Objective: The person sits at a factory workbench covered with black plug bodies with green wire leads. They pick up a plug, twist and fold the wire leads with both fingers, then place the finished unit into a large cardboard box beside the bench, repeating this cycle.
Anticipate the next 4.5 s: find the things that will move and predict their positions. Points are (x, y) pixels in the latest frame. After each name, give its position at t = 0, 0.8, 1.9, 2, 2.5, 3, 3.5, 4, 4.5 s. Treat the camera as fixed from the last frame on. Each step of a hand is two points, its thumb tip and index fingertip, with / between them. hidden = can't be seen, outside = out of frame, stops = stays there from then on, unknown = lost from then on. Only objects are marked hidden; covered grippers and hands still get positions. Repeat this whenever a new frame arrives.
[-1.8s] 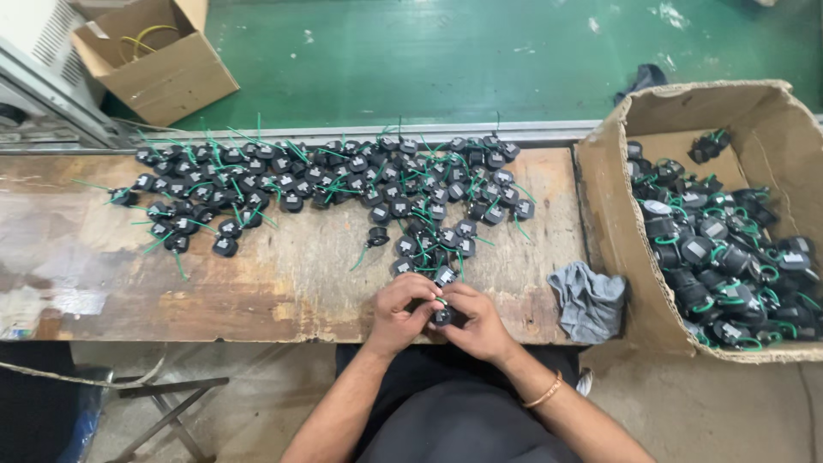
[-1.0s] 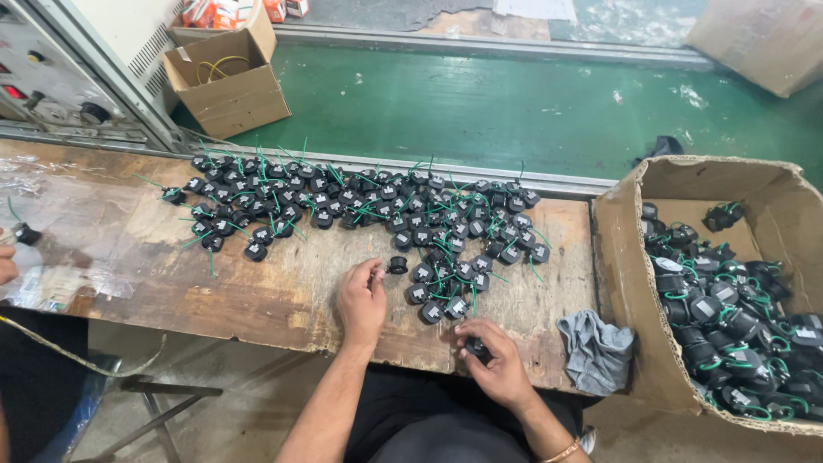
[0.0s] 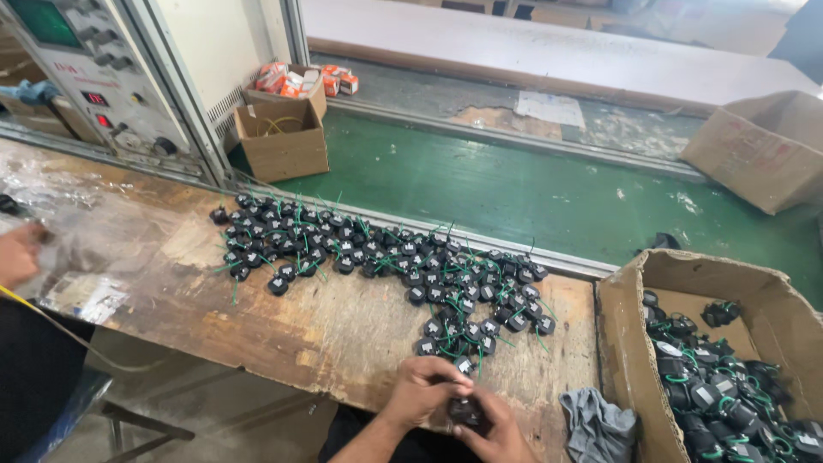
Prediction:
black plug with green lead: (471, 414) (465, 432) (458, 422) (460, 421) (458, 418) hidden hidden hidden hidden
black plug with green lead: (459, 409) (457, 429) hidden hidden hidden hidden hidden hidden hidden
black plug with green lead: (426, 346) (426, 346) (401, 354) (400, 353) (425, 414) (439, 432) (461, 444) (467, 439) (472, 444)
black plug with green lead: (433, 328) (433, 328) (433, 328) (433, 328) (433, 328) (433, 328) (430, 335) (404, 344) (470, 414)
left hand: (468, 386)/(467, 379) (469, 415)/(455, 409) (403, 348)/(405, 338) (404, 355)/(402, 339) (425, 404)/(428, 398) (442, 424)/(432, 408) (427, 365)/(424, 348) (385, 334)/(390, 326) (449, 410)/(456, 403)
right hand: (447, 423)/(453, 380) (450, 439)/(451, 416) (440, 419)/(434, 416) (441, 418)/(436, 415) (433, 444)/(444, 397) (428, 455)/(436, 415) (428, 452)/(448, 439) (432, 446)/(443, 427) (433, 448)/(450, 410)

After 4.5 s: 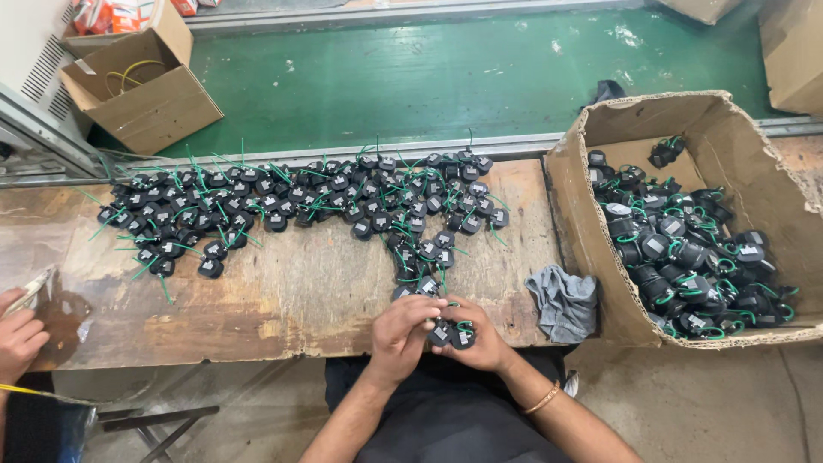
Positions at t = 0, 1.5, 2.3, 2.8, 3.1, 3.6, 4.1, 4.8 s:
black plug with green lead: (401, 293) (407, 292) (434, 331) (431, 333) (428, 330) (437, 329) (449, 325) hidden
black plug with green lead: hidden hidden (409, 275) (409, 275) (409, 275) (409, 275) (429, 321) (446, 328)
left hand: (432, 318)/(436, 310) (408, 312)/(411, 299) (431, 324)/(434, 316) (427, 322)/(427, 307) (429, 323)/(422, 306) (387, 265)/(402, 250) (418, 296)/(423, 293) (413, 295)/(408, 285)
right hand: (429, 351)/(435, 315) (659, 255)/(745, 212) (430, 345)/(426, 316) (429, 348)/(426, 316) (433, 346)/(423, 316) (435, 342)/(425, 312) (437, 340)/(430, 306) (438, 341)/(431, 321)

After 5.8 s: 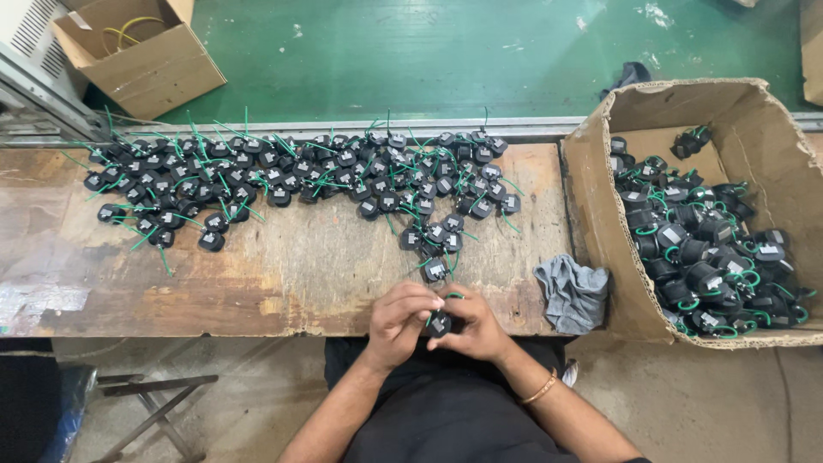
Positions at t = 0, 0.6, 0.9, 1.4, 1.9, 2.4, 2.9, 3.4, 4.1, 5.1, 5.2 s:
black plug with green lead: (438, 324) (445, 318) (461, 327) (464, 322) (472, 321) (479, 319) (501, 298) (487, 304) (490, 307) (499, 295) (501, 295)
black plug with green lead: hidden (428, 249) (425, 254) (445, 316) (449, 312) (454, 311) (486, 282) (468, 291) (471, 296) (487, 278) (491, 276)
black plug with green lead: hidden hidden hidden hidden hidden hidden (387, 266) (451, 313) (451, 315) hidden hidden
black plug with green lead: (410, 239) (410, 239) (410, 239) (410, 239) (410, 239) (410, 239) (410, 239) (410, 239) (410, 239) (465, 301) (466, 299)
left hand: (432, 308)/(435, 304) (438, 304)/(418, 296) (428, 259)/(431, 246) (450, 299)/(446, 289) (431, 313)/(435, 303) (429, 271)/(423, 259) (400, 261)/(385, 247) (451, 299)/(448, 291) (433, 285)/(425, 277) (455, 290)/(462, 285) (455, 303)/(457, 292)
right hand: (428, 348)/(431, 311) (432, 336)/(441, 310) (431, 335)/(449, 322) (432, 330)/(436, 293) (439, 331)/(443, 305) (446, 327)/(446, 301) (483, 299)/(471, 268) (460, 312)/(448, 279) (462, 318)/(456, 289) (472, 304)/(473, 261) (476, 301)/(479, 261)

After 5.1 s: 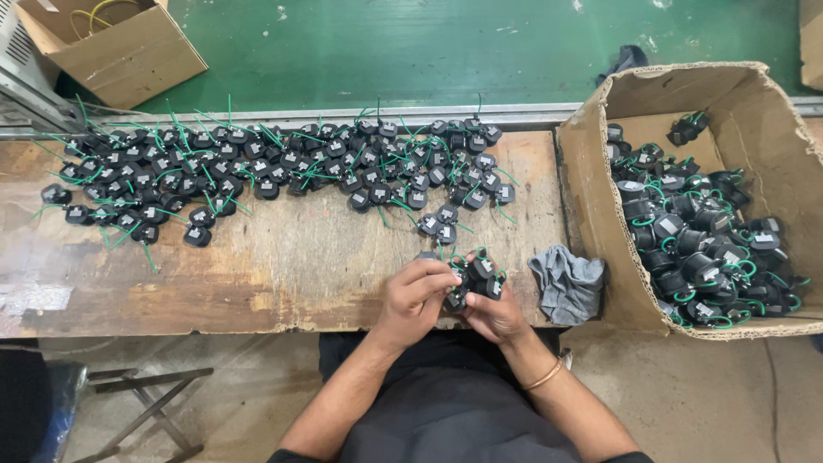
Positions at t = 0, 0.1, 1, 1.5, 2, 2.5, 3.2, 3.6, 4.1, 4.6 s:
black plug with green lead: (492, 287) (494, 286) (495, 289) (493, 293) (496, 286) (474, 296) (469, 304) (484, 298) hidden hidden
black plug with green lead: (480, 270) (484, 268) (487, 271) (482, 277) (486, 267) (451, 266) hidden hidden hidden hidden
black plug with green lead: (428, 257) (428, 257) (428, 257) (428, 257) (402, 271) (443, 298) (443, 297) (441, 299) hidden hidden
black plug with green lead: hidden hidden hidden hidden (440, 236) (440, 236) (440, 236) (440, 236) (440, 236) (402, 256)
left hand: (448, 283)/(454, 277) (447, 295)/(449, 285) (452, 300)/(444, 289) (444, 287)/(428, 278) (412, 273)/(414, 253) (440, 291)/(441, 279) (450, 291)/(431, 291) (394, 260)/(395, 248) (423, 273)/(426, 239) (400, 246)/(403, 239)
right hand: (465, 296)/(465, 252) (468, 293)/(472, 252) (470, 294)/(476, 253) (468, 302)/(470, 265) (473, 290)/(470, 249) (456, 309)/(445, 248) (437, 316)/(441, 262) (452, 309)/(461, 258) (630, 282)/(732, 258) (654, 253)/(686, 236)

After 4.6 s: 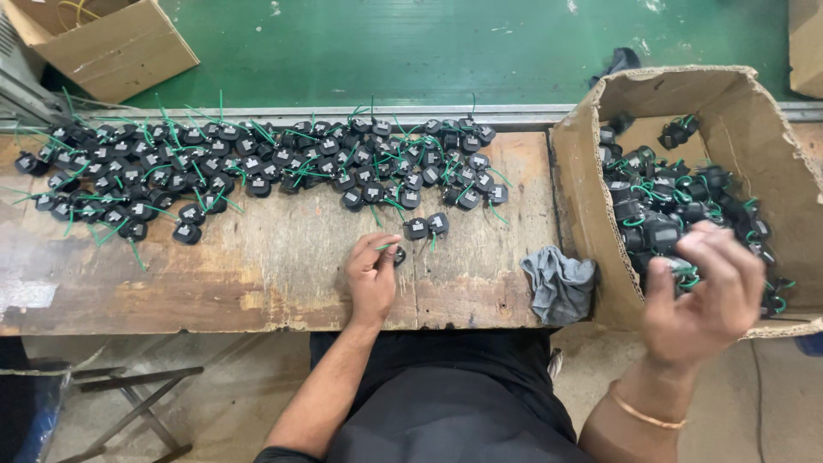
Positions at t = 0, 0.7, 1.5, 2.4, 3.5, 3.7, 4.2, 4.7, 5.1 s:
black plug with green lead: (395, 256) (434, 305) (441, 302) hidden hidden hidden hidden hidden hidden
black plug with green lead: (415, 228) (415, 228) (420, 235) (435, 312) (427, 318) (427, 317) (409, 332) (412, 327) (418, 328)
pile of black plugs: (278, 159) (278, 159) (278, 159) (278, 159) (277, 168) (316, 172) (412, 188) (432, 193) (434, 195)
left hand: (393, 246)/(396, 238) (429, 298)/(434, 290) (414, 234)/(408, 215) (445, 306)/(427, 299) (234, 159)/(187, 130) (286, 175)/(246, 143) (385, 201)/(348, 171) (425, 214)/(397, 183) (405, 214)/(383, 188)
right hand: (645, 255)/(677, 238) (424, 319)/(420, 302) (435, 311)/(428, 290) (429, 323)/(429, 303) (421, 325)/(414, 315) (422, 327)/(414, 316) (411, 338)/(398, 324) (412, 332)/(403, 321) (417, 336)/(408, 322)

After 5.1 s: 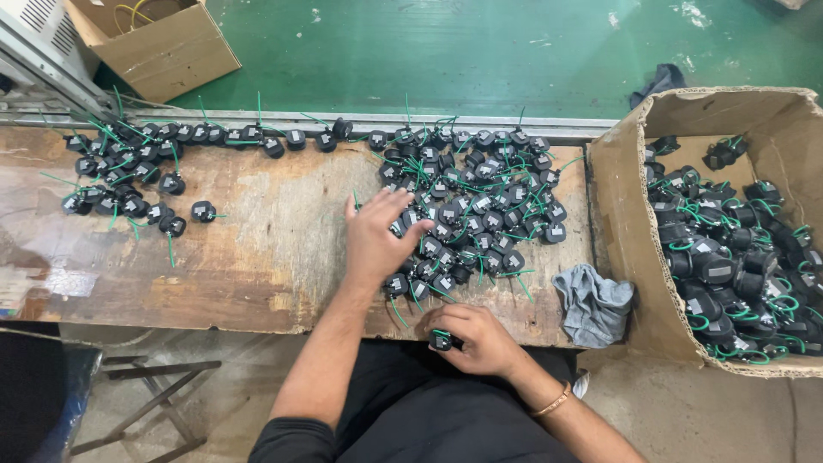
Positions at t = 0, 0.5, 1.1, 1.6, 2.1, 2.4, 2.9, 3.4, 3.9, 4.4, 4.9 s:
pile of black plugs: (463, 206) (459, 205) (459, 205) (445, 197) (439, 198) (439, 198) (431, 196) stops
black plug with green lead: hidden hidden (114, 179) (114, 179) (114, 179) (114, 179) (114, 179) (114, 179) (114, 179) (222, 172) (307, 190)
black plug with green lead: hidden hidden hidden hidden hidden hidden hidden hidden (150, 134) (150, 134) (300, 185)
left hand: (432, 223)/(411, 195) (152, 141)/(94, 130) (252, 167)/(220, 153) (395, 191)/(374, 171) (117, 102)/(68, 90) (186, 107)/(141, 92) (342, 186)/(324, 151) (310, 216)/(288, 198) (200, 207)/(126, 195) (191, 153)/(109, 133) (299, 195)/(290, 175)

